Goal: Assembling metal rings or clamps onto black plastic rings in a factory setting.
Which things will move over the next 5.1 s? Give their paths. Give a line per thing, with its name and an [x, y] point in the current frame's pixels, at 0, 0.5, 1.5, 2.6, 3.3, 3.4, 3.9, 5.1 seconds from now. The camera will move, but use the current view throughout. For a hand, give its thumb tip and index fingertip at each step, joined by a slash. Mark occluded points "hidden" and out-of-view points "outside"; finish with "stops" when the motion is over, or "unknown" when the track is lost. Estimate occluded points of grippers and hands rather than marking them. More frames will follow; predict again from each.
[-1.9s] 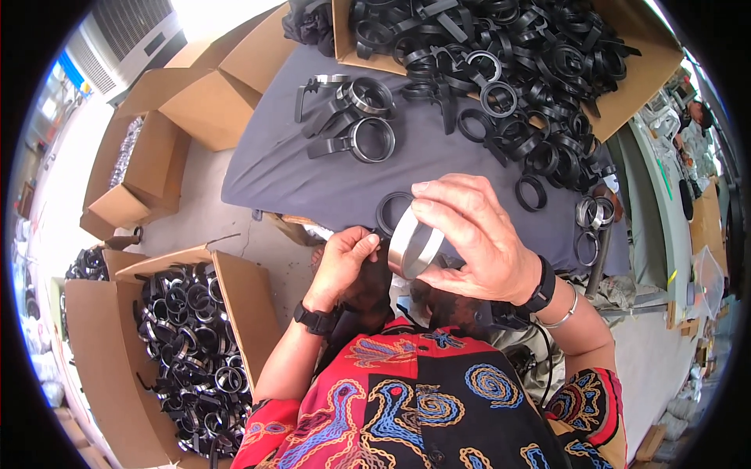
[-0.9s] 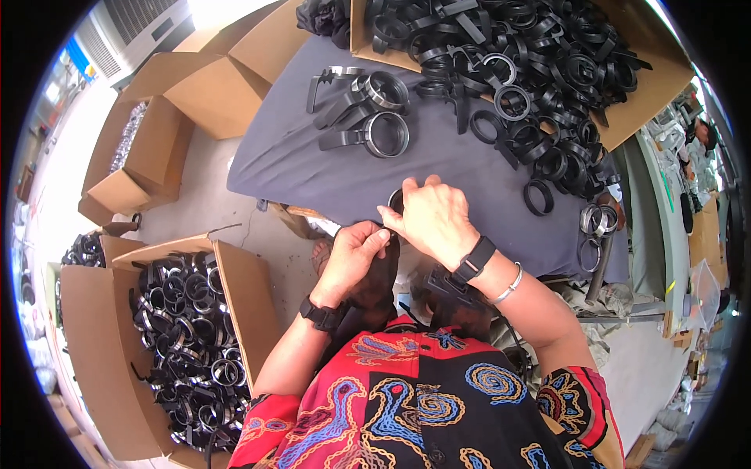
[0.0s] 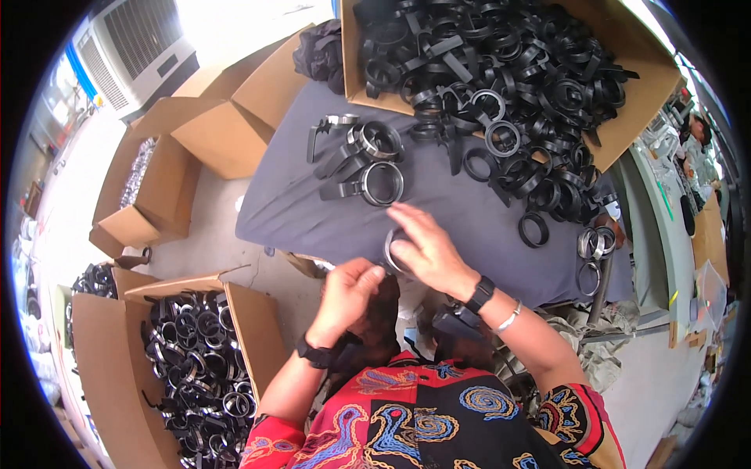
black plastic ring with handle: [400, 250] [333, 114] hidden hidden hidden hidden hidden hidden
shiny metal band: [401, 250] [336, 108] [362, 113] [362, 113] [362, 113] [362, 113] [362, 113] hidden
black plastic ring with handle: [533, 230] [533, 230] [523, 244] [421, 249] [420, 254] [419, 257] [415, 258] [361, 123]
shiny metal band: [588, 278] [588, 278] [588, 278] [509, 254] [459, 258] [432, 258] [416, 255] hidden
left hand: [379, 269]/[377, 282] [316, 116]/[318, 130] [445, 268]/[450, 240] [395, 268]/[395, 283] [399, 272]/[399, 288] [400, 274]/[400, 290] [401, 276]/[401, 289] [340, 134]/[336, 123]
right hand: [390, 249]/[391, 216] [501, 255]/[511, 235] [530, 265]/[528, 255] [525, 251]/[519, 248] [466, 277]/[455, 232] [443, 276]/[425, 237] [432, 277]/[408, 240] [443, 165]/[458, 155]

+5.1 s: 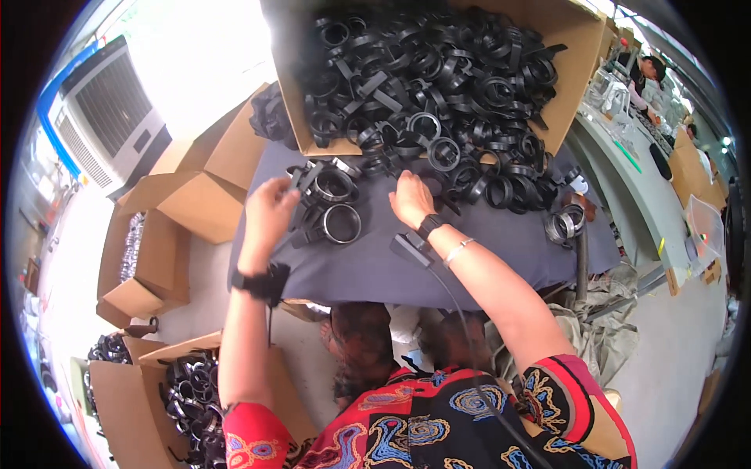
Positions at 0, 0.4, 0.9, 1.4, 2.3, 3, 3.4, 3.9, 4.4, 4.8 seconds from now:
black plastic ring with handle: [407, 171] [382, 206] [396, 254] [399, 244] [377, 234] [369, 269] [372, 274] [375, 278] [373, 281] [363, 270]
shiny metal band: [556, 227] [556, 227] [556, 227] [505, 241] [407, 283] [447, 251] [445, 253] [371, 276] [369, 279] [361, 267]
shiny metal band: hidden hidden hidden [514, 241] [495, 235] [500, 240] stops
shiny metal band: hidden hidden hidden [519, 237] [497, 232] [503, 238] stops
left hand: [291, 192]/[287, 183] [356, 253]/[362, 247] [381, 273]/[384, 280] [397, 283]/[397, 283] [379, 279]/[371, 284] [350, 294]/[355, 306] [354, 300]/[360, 315] [361, 301]/[366, 315] [362, 302]/[366, 316] [361, 308]/[368, 319]
right hand: [393, 195]/[405, 182] [380, 234]/[396, 237] [519, 232]/[529, 224] [519, 232]/[517, 229] [502, 224]/[506, 227] [444, 274]/[445, 259] [453, 272]/[433, 238] [385, 290]/[358, 264] [365, 289]/[352, 258] [343, 289]/[338, 264]

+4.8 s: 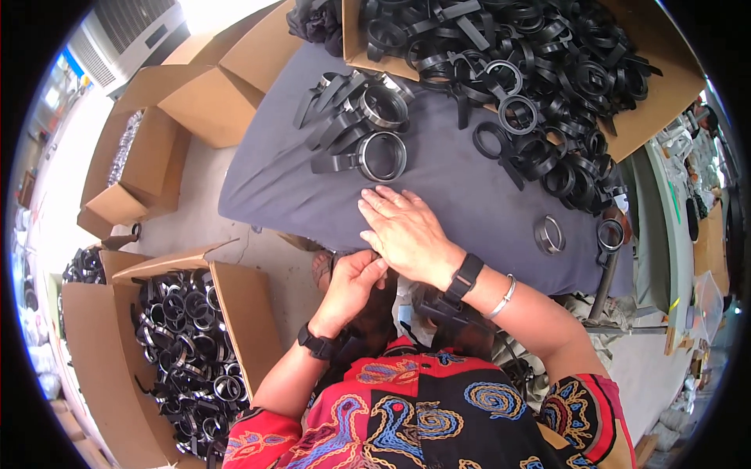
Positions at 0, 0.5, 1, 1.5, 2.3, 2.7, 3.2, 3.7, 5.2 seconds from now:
black plastic ring with handle: [398, 218] [395, 196] [358, 71] [343, 72] stops
shiny metal band: [400, 216] [397, 194] [359, 67] [345, 67] stops
shiny metal band: [548, 234] [548, 234] [552, 224] [473, 231] [450, 214] [457, 211] [457, 211] [454, 212] [465, 257]
shiny metal band: [553, 233] [553, 233] [556, 224] [521, 221] [547, 227] [558, 229] stops
black plastic ring with handle: [490, 140] [490, 140] [490, 140] [490, 140] [525, 173] [543, 194] [457, 252] [392, 236] [402, 235]
left hand: [383, 260]/[387, 275] [364, 217]/[340, 238] [361, 66]/[341, 58] [483, 239]/[481, 244] [437, 236]/[438, 233] [452, 238]/[458, 215] [442, 305]/[429, 313] [369, 262]/[367, 280] [377, 257]/[378, 274]
right hand: [368, 234]/[368, 201] [450, 215]/[454, 193] [541, 236]/[548, 236] [512, 239]/[512, 239] [551, 152]/[554, 150] [558, 184]/[555, 197] [469, 244]/[463, 253] [449, 237]/[468, 184] [459, 291]/[472, 224]

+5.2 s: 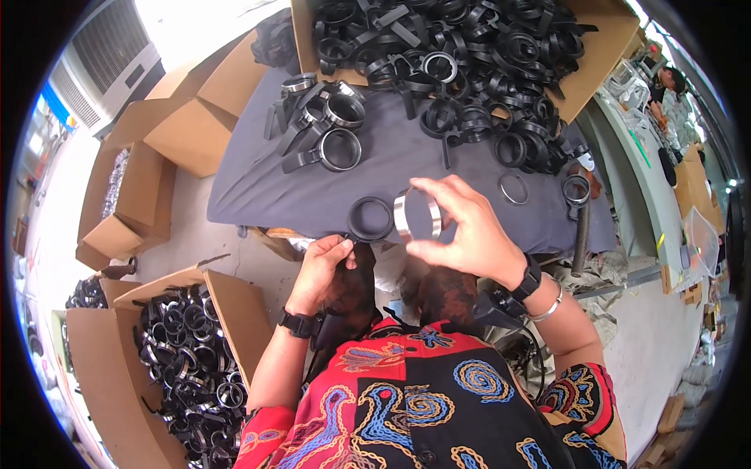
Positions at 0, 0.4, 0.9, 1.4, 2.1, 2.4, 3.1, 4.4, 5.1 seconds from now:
shiny metal band: [418, 216] [451, 204] [439, 213] [400, 221] [367, 217] [367, 218] [368, 220] hidden hidden
black plastic ring with handle: hidden hidden hidden hidden hidden hidden hidden [401, 111] [379, 207]
left hand: [350, 241]/[352, 256] [350, 241]/[352, 257] [350, 242]/[351, 257] [350, 240]/[351, 258] [352, 240]/[355, 255] [336, 250]/[343, 255] [356, 237]/[360, 244] [349, 208]/[347, 202] [369, 241]/[371, 246]
right hand: [419, 248]/[419, 186] [452, 209]/[476, 193] [461, 219]/[423, 200] [413, 240]/[394, 194] [370, 244]/[365, 199] [325, 239]/[334, 217] [350, 232]/[341, 196] [400, 94]/[413, 105] [495, 185]/[521, 188]

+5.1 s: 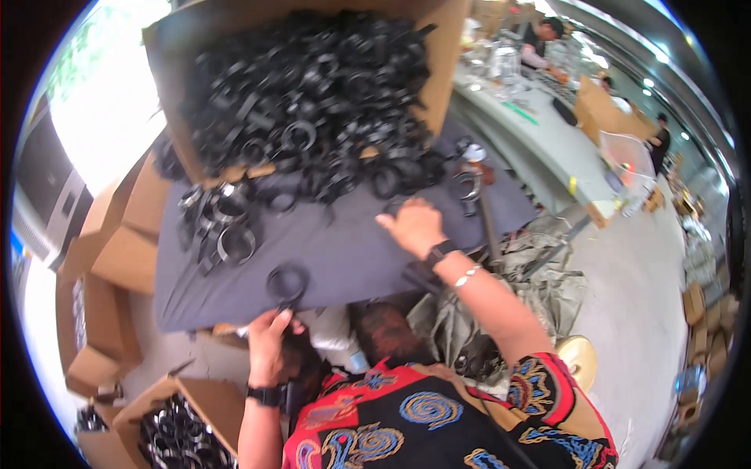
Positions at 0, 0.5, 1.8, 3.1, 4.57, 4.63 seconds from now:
shiny metal band: [398, 209] [390, 229] [269, 295] [268, 256] [253, 215] [253, 215]
black plastic ring with handle: [286, 283] [277, 290] [271, 302] [267, 257] [251, 212] [251, 212]
black plastic ring with handle: hidden hidden hidden [299, 190] [318, 185] [317, 186]
left hand: [288, 314]/[293, 317] [269, 318]/[277, 324] [274, 325]/[280, 332] [236, 299]/[237, 287] [241, 272]/[218, 242] [239, 271]/[215, 243]
right hand: [383, 220]/[410, 211] [386, 248]/[392, 223] [277, 316]/[260, 289] [284, 276]/[270, 239] [327, 163]/[331, 159] [324, 164]/[330, 157]

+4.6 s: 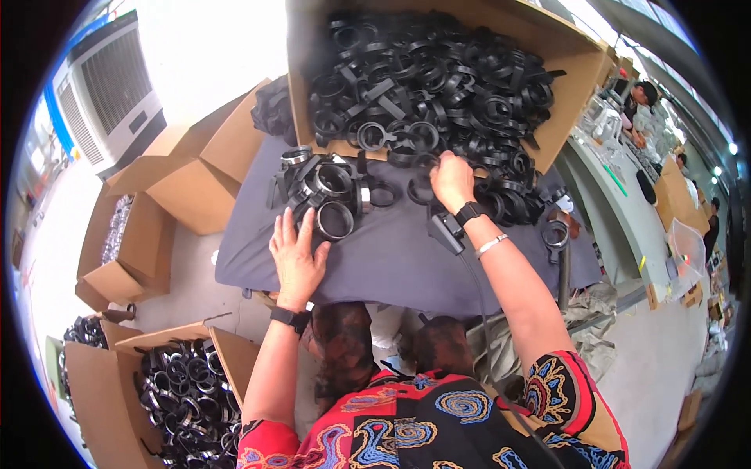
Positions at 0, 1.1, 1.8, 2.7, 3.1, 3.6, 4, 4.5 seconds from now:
black plastic ring with handle: [425, 188] [414, 284] [404, 278] [387, 278] stops
shiny metal band: [555, 233] [555, 233] [550, 231] [470, 273] [470, 276] [469, 285] [472, 268] [470, 261]
left hand: [323, 245]/[309, 210] [371, 298]/[369, 310] [376, 300]/[372, 310] [363, 300]/[361, 313] [365, 303]/[365, 314] [366, 303]/[368, 313] [365, 302]/[367, 313] [359, 298]/[361, 312]
right hand: [437, 169]/[442, 164] [543, 240]/[552, 237] [562, 230]/[565, 224] [472, 293]/[473, 253] [480, 291]/[471, 253] [468, 315]/[476, 240] [481, 281]/[465, 239] [452, 267]/[483, 267]

